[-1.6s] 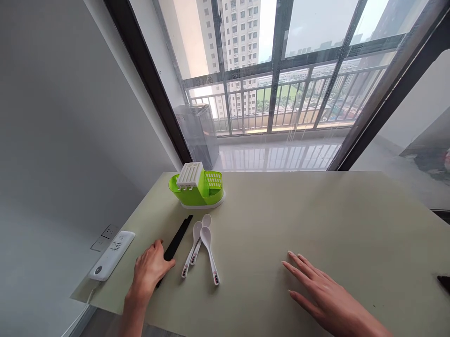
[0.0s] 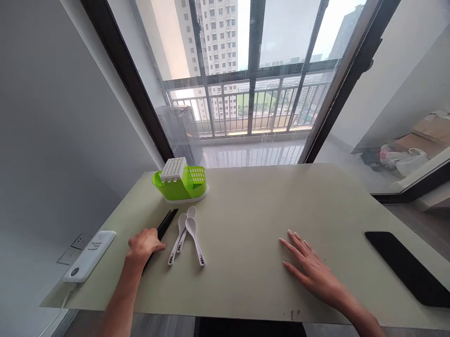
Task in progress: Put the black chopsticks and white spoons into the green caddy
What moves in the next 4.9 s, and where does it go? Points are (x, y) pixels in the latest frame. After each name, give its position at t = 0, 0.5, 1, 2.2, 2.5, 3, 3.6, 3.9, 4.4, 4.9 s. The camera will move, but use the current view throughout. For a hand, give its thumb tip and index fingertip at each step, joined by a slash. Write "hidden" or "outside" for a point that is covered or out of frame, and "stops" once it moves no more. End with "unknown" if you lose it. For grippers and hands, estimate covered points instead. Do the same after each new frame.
bunch of white spoons: (187, 235) (187, 235) (187, 235) (187, 235) (187, 235) (187, 225) (186, 225) (193, 222) (267, 228) (276, 232)
pair of black chopsticks: (162, 230) (162, 226) hidden (244, 224) (244, 226) (230, 241) stops
pair of black chopsticks: (164, 230) (163, 227) hidden (246, 225) (246, 227) (237, 241) stops
pair of black chopsticks: (165, 231) (164, 227) hidden (247, 225) (247, 227) (245, 247) stops
left hand: (158, 249)/(157, 245) (165, 242)/(161, 237) unknown
right hand: (286, 262)/(281, 241) (286, 259)/(282, 241) (287, 258)/(282, 242) (288, 257)/(282, 242) (288, 257)/(282, 241) (289, 257)/(283, 242) (289, 258)/(283, 242) (289, 258)/(283, 242) (294, 244)/(290, 228) (286, 229)/(281, 217)

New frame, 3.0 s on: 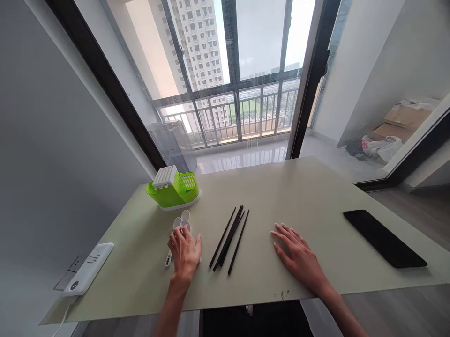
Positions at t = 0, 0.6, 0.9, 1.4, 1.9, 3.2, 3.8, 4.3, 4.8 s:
green utensil caddy: (174, 190) (174, 190) (174, 190) (174, 190) (174, 190) (174, 190) (174, 190) (224, 182) (246, 182)
bunch of white spoons: (181, 227) (181, 230) (187, 225) (254, 221) (264, 224) (266, 230) (261, 235) stops
left hand: (195, 235)/(188, 228) (181, 238)/(174, 236) (186, 234)/(184, 232) (248, 231)/(249, 226) (257, 236)/(260, 231) (267, 241)/(257, 224) (174, 181)/(168, 175) (231, 176)/(227, 168) (246, 178)/(244, 167)
right hand: (277, 246)/(271, 233) (277, 246)/(271, 233) (277, 246)/(271, 233) (279, 232)/(275, 218) (272, 220)/(267, 210) (277, 221)/(274, 211) (280, 221)/(278, 211) stops

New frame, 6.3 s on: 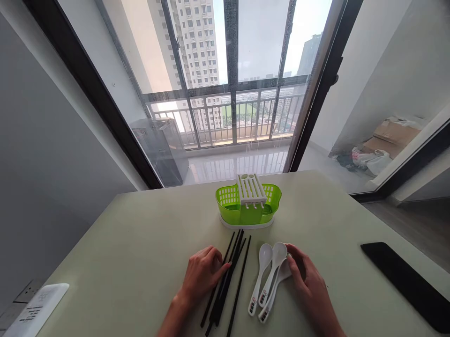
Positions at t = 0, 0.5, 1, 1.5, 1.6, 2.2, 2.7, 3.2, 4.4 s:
pair of black chopsticks: (219, 278) (220, 276) (219, 271) (206, 251) (206, 251) (206, 251) (206, 249) (212, 249) (214, 247)
left hand: (229, 264)/(220, 264) (225, 263)/(220, 264) (222, 265)/(219, 262) (209, 250)/(208, 249) (209, 250)/(207, 249) (209, 249)/(208, 250) (208, 248)/(208, 249) (211, 251)/(212, 248) (213, 257)/(216, 252)
right hand: (290, 260)/(287, 248) (290, 259)/(287, 248) (289, 260)/(287, 248) (290, 258)/(287, 248) (290, 258)/(287, 248) (290, 260)/(288, 249) (290, 260)/(289, 249) (296, 259)/(294, 248) (206, 240)/(209, 252)

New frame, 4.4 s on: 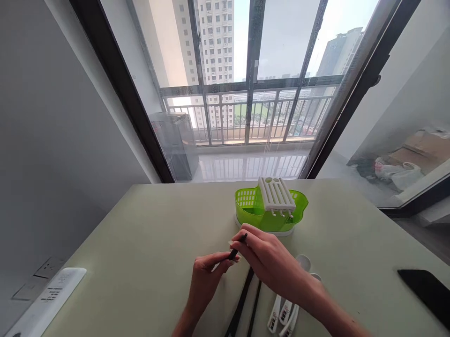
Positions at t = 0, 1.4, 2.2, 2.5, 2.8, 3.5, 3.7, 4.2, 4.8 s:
pair of black chopsticks: (236, 250) (231, 251) (236, 242) (259, 190) (255, 183) stops
pair of black chopsticks: (242, 299) (242, 299) (242, 299) (242, 299) (242, 299) (242, 299) (242, 299) (247, 274) (247, 270)
left hand: (233, 260)/(236, 255) (235, 261)/(239, 260) (235, 261)/(238, 258) (232, 254)/(235, 252) (229, 251)/(233, 254) (237, 258)/(236, 265) (248, 278)/(240, 276) (245, 283)/(241, 279) (242, 280)/(240, 278)
right hand: (234, 243)/(236, 256) (230, 236)/(232, 244) (243, 222)/(242, 232) (278, 152)/(276, 164) (260, 153)/(260, 162) (256, 159)/(257, 154) (254, 165)/(252, 160) (258, 214)/(251, 210) (280, 236)/(267, 224)

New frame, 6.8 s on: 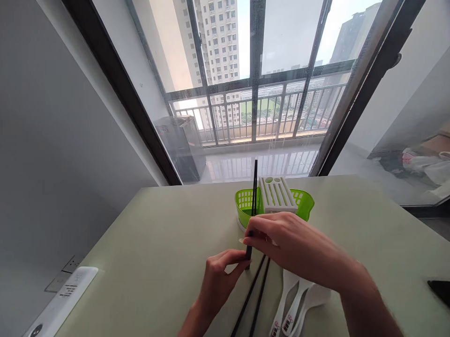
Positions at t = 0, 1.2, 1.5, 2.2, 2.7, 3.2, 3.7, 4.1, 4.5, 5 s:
pair of black chopsticks: (249, 247) (233, 170) (252, 179) (254, 184) stops
pair of black chopsticks: (255, 294) (255, 294) (255, 294) (255, 294) (255, 294) (259, 278) (251, 269) (245, 270) (241, 257) (253, 245)
left hand: (248, 262)/(252, 259) (231, 167)/(224, 162) (254, 175)/(248, 172) (255, 180)/(250, 177) (224, 209)/(222, 214) (260, 296)/(257, 278) (240, 277)/(247, 278) (238, 277)/(244, 280) (245, 259)/(251, 256) (253, 251)/(258, 248)
right hand: (247, 236)/(256, 249) (306, 196)/(297, 194) (303, 204)/(295, 205) (300, 206)/(292, 206) (295, 208)/(286, 209) (290, 216)/(279, 214) (290, 216)/(281, 214) (288, 215)/(280, 215) (282, 217)/(273, 215) (247, 236)/(253, 241)

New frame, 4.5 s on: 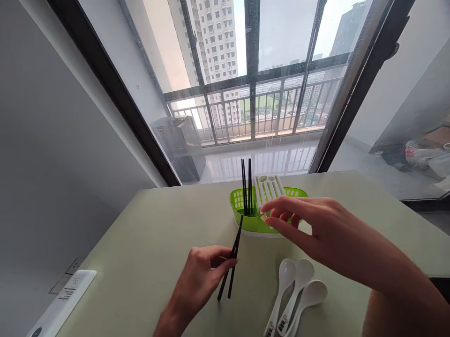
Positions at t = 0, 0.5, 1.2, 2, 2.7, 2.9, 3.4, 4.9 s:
pair of black chopsticks: (233, 259) (242, 248) (237, 250) (238, 253) (240, 253) (219, 238) (229, 177) (233, 188)
left hand: (237, 261)/(243, 258) (244, 253)/(250, 250) (240, 256)/(244, 255) (243, 257)/(246, 250) (242, 255)/(244, 250) (221, 238)/(219, 234) (230, 178)/(225, 175) (217, 220)/(222, 226)
right hand: (270, 220)/(262, 217) (236, 239)/(243, 243) (236, 242)/(253, 250) (236, 246)/(255, 255) (233, 246)/(252, 258) (242, 237)/(237, 223) (301, 189)/(293, 188) (275, 234)/(270, 233)

